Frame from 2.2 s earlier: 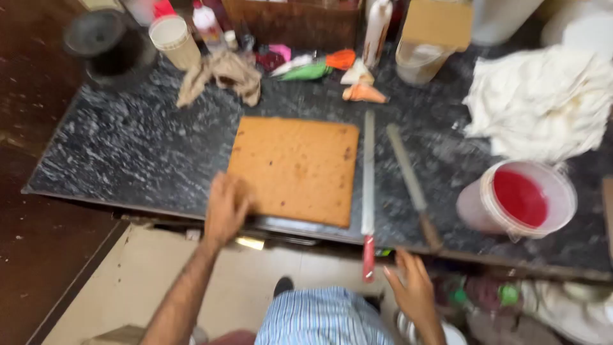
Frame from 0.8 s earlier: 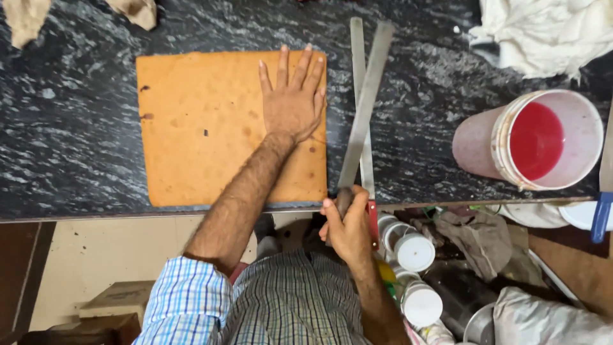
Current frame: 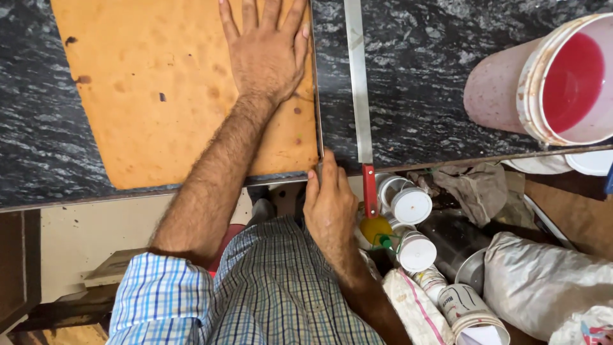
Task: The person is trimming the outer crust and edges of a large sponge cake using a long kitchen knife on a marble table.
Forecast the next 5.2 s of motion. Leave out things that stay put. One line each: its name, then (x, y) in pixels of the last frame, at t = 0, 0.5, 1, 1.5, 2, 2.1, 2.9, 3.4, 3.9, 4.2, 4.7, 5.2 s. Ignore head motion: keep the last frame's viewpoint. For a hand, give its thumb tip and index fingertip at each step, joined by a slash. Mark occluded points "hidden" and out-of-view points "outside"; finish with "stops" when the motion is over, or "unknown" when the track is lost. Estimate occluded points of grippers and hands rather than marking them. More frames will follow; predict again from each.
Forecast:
large rectangular sponge cake: (192, 81) (192, 81) (192, 81) (192, 81) (192, 81) (192, 81) (192, 81) (192, 81) (192, 81) (158, 66) (167, 37) (162, 40)
long knife with brown handle: (317, 96) (325, 97) (323, 86) (318, 94) (315, 78) (317, 97) (320, 140) (354, 98) (342, 43) stops
cake crust trimmings: hidden hidden hidden hidden (316, 45) (316, 45) (316, 45) outside outside stops
right hand: (312, 171)/(328, 147) (317, 164)/(332, 141) (312, 154)/(329, 131) (311, 154)/(326, 130) (308, 148)/(323, 125) (308, 158)/(323, 134) (313, 200)/(325, 181) (342, 173)/(356, 159) (254, 23)/outside outside outside outside

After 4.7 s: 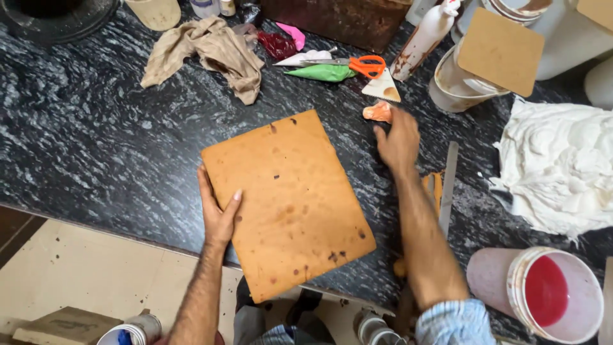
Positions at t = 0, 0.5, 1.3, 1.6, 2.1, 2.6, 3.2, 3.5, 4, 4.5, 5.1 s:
large rectangular sponge cake: (287, 203) (287, 207) (320, 215) (318, 226) (357, 225) stops
long knife with brown handle: (420, 275) (420, 275) (420, 275) (443, 277) (412, 246) (401, 230) (399, 236) (400, 234) (394, 234) (385, 246) (379, 260)
orange piping bag: (380, 112) (346, 48) (399, 101) stops
left hand: (240, 192)/(200, 168) (243, 198)/(196, 171) (277, 215)/(258, 170) (284, 256)/(257, 214) (400, 201)/(398, 176) (400, 190)/(400, 170) (397, 192)/(397, 173) (396, 192)/(397, 174) (386, 234)/(391, 209) (379, 249)/(384, 226) (377, 253)/(381, 230)
right hand: (376, 130)/(389, 113) (350, 77)/(359, 34) (406, 299)/(428, 283) (426, 328)/(442, 313) (398, 296)/(408, 291) (391, 275)/(401, 277) (391, 280)/(401, 281) (391, 274)/(401, 276) (385, 274)/(395, 276) (378, 287)/(388, 289) (373, 305)/(382, 307)

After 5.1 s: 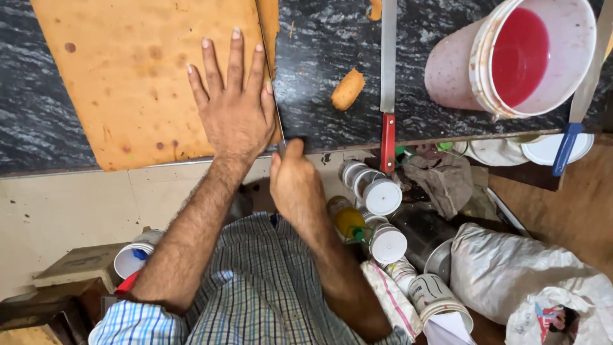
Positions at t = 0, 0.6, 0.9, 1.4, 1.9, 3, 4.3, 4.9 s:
large rectangular sponge cake: (148, 40) (148, 40) (148, 40) (119, 17) (60, 17) (194, 68) stops
long knife with brown handle: (274, 96) (282, 126) (279, 117) (323, 49) (323, 49) (362, 102) (334, 86) (326, 74)
left hand: (268, 86)/(261, 45) (270, 86)/(261, 43) (268, 84)/(257, 43) (167, 152)/(75, 156) (119, 120)/(47, 165) (168, 96)/(84, 20) (325, 7)/outside (320, 70)/(318, 24)
right hand: (276, 158)/(291, 158) (282, 186)/(297, 182) (277, 176)/(291, 173) (264, 113)/(305, 57) outside (362, 190)/(378, 161) (332, 152)/(349, 150) (322, 144)/(339, 147)

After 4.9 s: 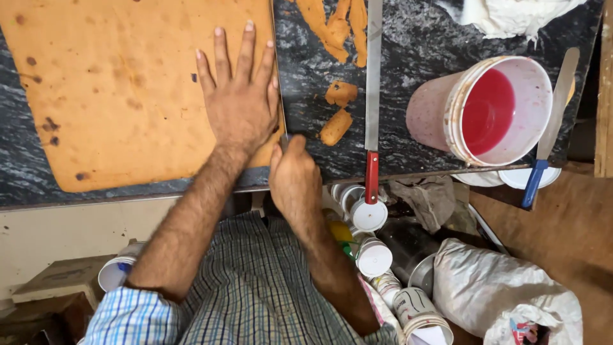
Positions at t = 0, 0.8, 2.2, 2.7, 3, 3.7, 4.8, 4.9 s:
large rectangular sponge cake: (148, 81) (148, 81) (148, 81) (110, 50) (134, 77) (210, 100) (212, 107) (215, 102)
long knife with brown handle: (281, 86) (276, 95) (318, 71) (311, 72) (307, 72) (348, 96) (328, 100) (330, 98)
left hand: (273, 82)/(269, 41) (271, 97)/(267, 60) (191, 139)/(118, 116) (133, 116)/(52, 143) (75, 74)/outside (173, 115)/(97, 58) (298, 40)/outside (303, 41)/outside
right hand: (275, 150)/(292, 153) (272, 158)/(289, 160) (307, 148)/(340, 132) outside (251, 85)/(269, 69) (341, 176)/(354, 168) (319, 180)/(331, 178) (320, 179)/(331, 177)

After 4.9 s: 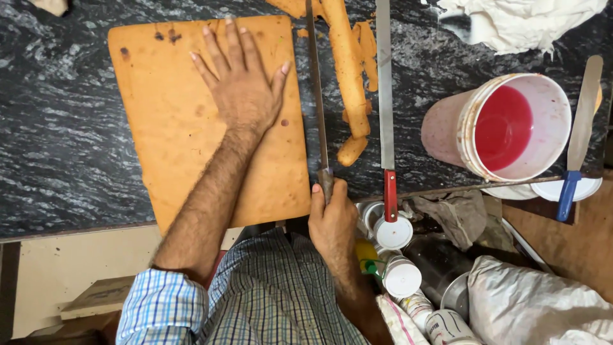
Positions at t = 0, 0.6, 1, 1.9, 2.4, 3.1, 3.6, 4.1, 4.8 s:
large rectangular sponge cake: (214, 122) (214, 122) (214, 122) (214, 122) (214, 122) (214, 122) (214, 122) (214, 122) (185, 98)
long knife with brown handle: (319, 113) (307, 115) (307, 122) (305, 122) (297, 124) (300, 157) (301, 185) (299, 178) (304, 102)
left hand: (292, 67)/(256, 28) (292, 61)/(288, 29) (293, 63)/(288, 31) (294, 90)/(292, 59) (292, 138)/(290, 105) (292, 156)/(291, 124) (294, 155)/(293, 124) (293, 151)/(291, 122) (138, 204)/(60, 199)
right hand: (316, 187)/(327, 185) (300, 181)/(313, 181) (301, 186)/(316, 186) (297, 180)/(312, 182) (291, 189)/(308, 191) (293, 220)/(308, 222) (293, 244)/(310, 244) (291, 237)/(307, 234) (261, 142)/(287, 97)

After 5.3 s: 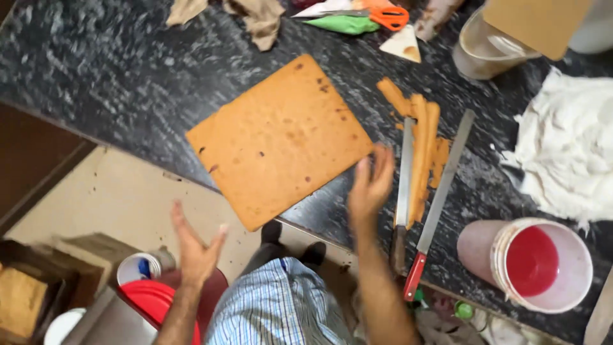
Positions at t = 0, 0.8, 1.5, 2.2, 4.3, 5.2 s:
large rectangular sponge cake: (280, 141) (250, 173) (268, 135) stops
long knife with brown handle: (403, 196) (403, 196) (490, 214) (519, 222) (522, 266) (522, 266)
long knife with red handle: (439, 201) (439, 201) (439, 201) (439, 201) (449, 237) hidden
cake crust trimmings: (421, 149) (421, 149) (421, 149) (472, 141) (425, 200) (399, 202)
left hand: (226, 233)/(175, 208) (214, 218)/(177, 168) (220, 141)/(190, 113) (503, 167)/(478, 132) (208, 174)/(207, 177) (227, 331)/(231, 331)
right hand: (359, 164)/(384, 150) (330, 183)/(351, 156) (482, 261)/(501, 258) (491, 272)/(511, 261) (428, 274)/(437, 270) (461, 257)/(455, 242)

